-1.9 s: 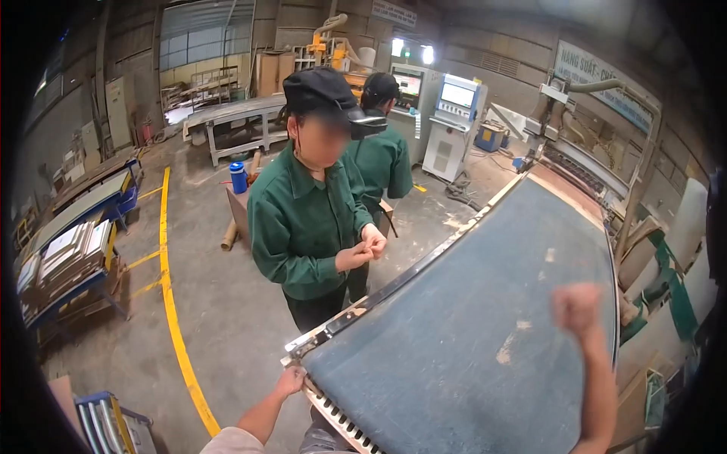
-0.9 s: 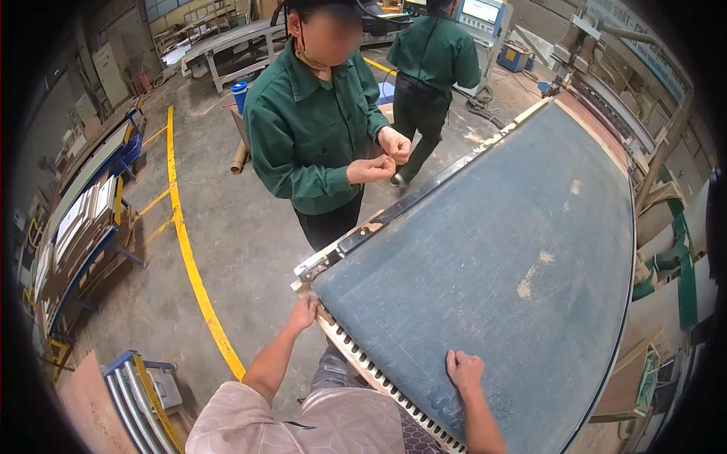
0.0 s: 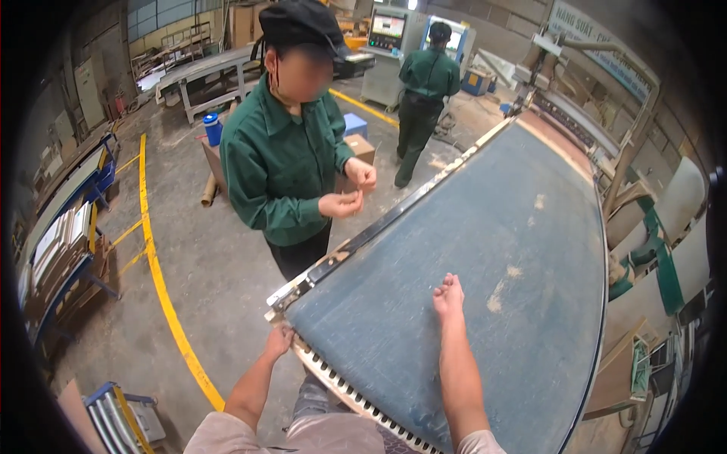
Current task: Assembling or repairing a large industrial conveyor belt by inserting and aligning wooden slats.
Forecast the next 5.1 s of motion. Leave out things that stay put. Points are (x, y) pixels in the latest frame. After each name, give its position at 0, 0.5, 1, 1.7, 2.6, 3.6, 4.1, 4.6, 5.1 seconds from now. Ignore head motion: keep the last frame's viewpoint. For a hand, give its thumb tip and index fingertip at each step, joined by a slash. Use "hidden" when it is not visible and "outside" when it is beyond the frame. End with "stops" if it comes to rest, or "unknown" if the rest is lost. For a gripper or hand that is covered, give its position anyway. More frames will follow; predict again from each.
right hand: (457, 273)/(446, 273) (401, 337)/(397, 348) (377, 366)/(376, 378) (378, 351)/(377, 358) (314, 397)/(313, 398) (469, 297)/(472, 292) (454, 393)/(463, 387) (429, 385)/(437, 377) (430, 391)/(438, 383)

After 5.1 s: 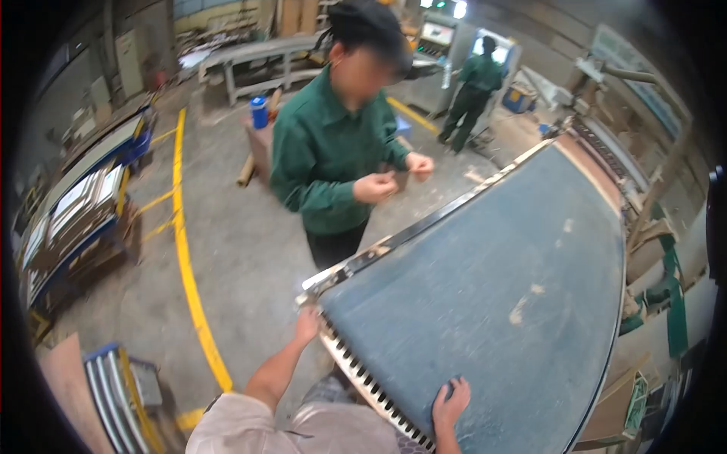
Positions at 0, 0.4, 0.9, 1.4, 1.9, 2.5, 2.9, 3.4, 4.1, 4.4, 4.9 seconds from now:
left hand: (314, 313)/(313, 315) (312, 328)/(309, 321) (324, 324)/(322, 319) (312, 326)/(313, 327) (316, 331)/(315, 330) (315, 322)/(313, 323) (315, 317)/(312, 318) (310, 311)/(308, 311) (290, 292)/(290, 292) (281, 279)/(282, 279) (313, 320)/(312, 321)
right hand: (443, 393)/(451, 386) (380, 368)/(381, 360) (101, 164)/(101, 158) (190, 383)/(190, 383) (490, 385)/(500, 384) (499, 418)/(510, 422) stops

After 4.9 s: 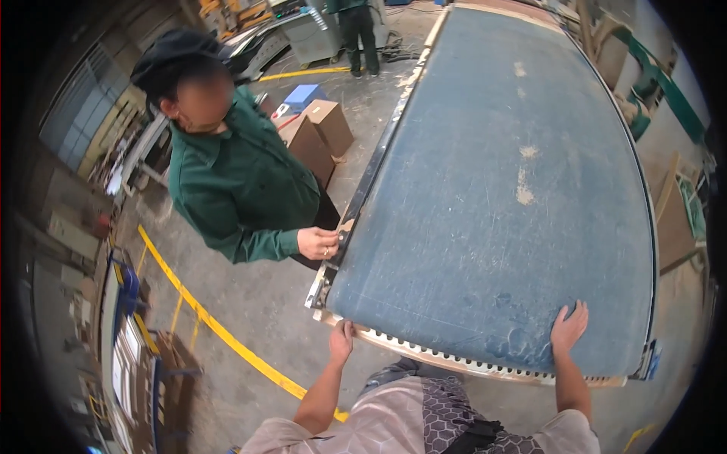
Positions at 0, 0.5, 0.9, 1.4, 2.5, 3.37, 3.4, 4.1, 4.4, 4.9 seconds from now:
thin brown wooden strip: (357, 328) (354, 327) (355, 328) (346, 323) (345, 325) (320, 320) (322, 320) (308, 333) (270, 340) (266, 347)
left hand: (343, 322)/(344, 322) (336, 321)/(340, 322) (341, 320)/(344, 324) (327, 327)/(328, 326) (336, 321)/(337, 324) (275, 322)/(275, 319) (277, 321)/(276, 318) (238, 335)/(238, 330) (200, 357)/(197, 350) (190, 371)/(187, 364)

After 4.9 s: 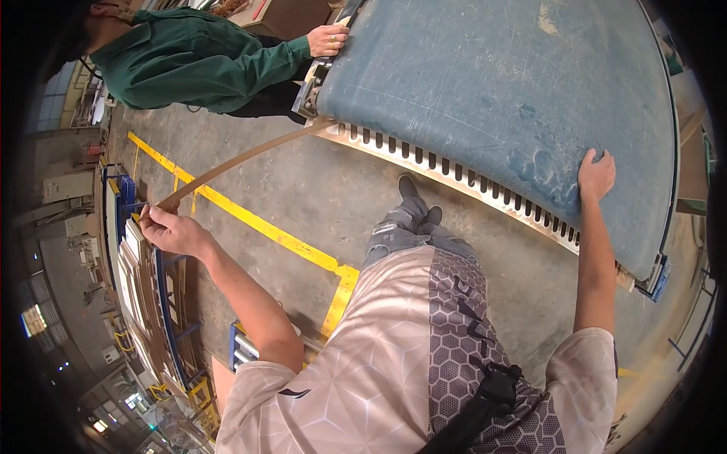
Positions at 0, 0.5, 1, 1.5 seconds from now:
thin brown wooden strip: (240, 158) (246, 161) (271, 182) (266, 164)
left hand: (151, 209)/(149, 203) (157, 214)/(154, 208) (204, 248)/(196, 242) (206, 227)/(203, 220)

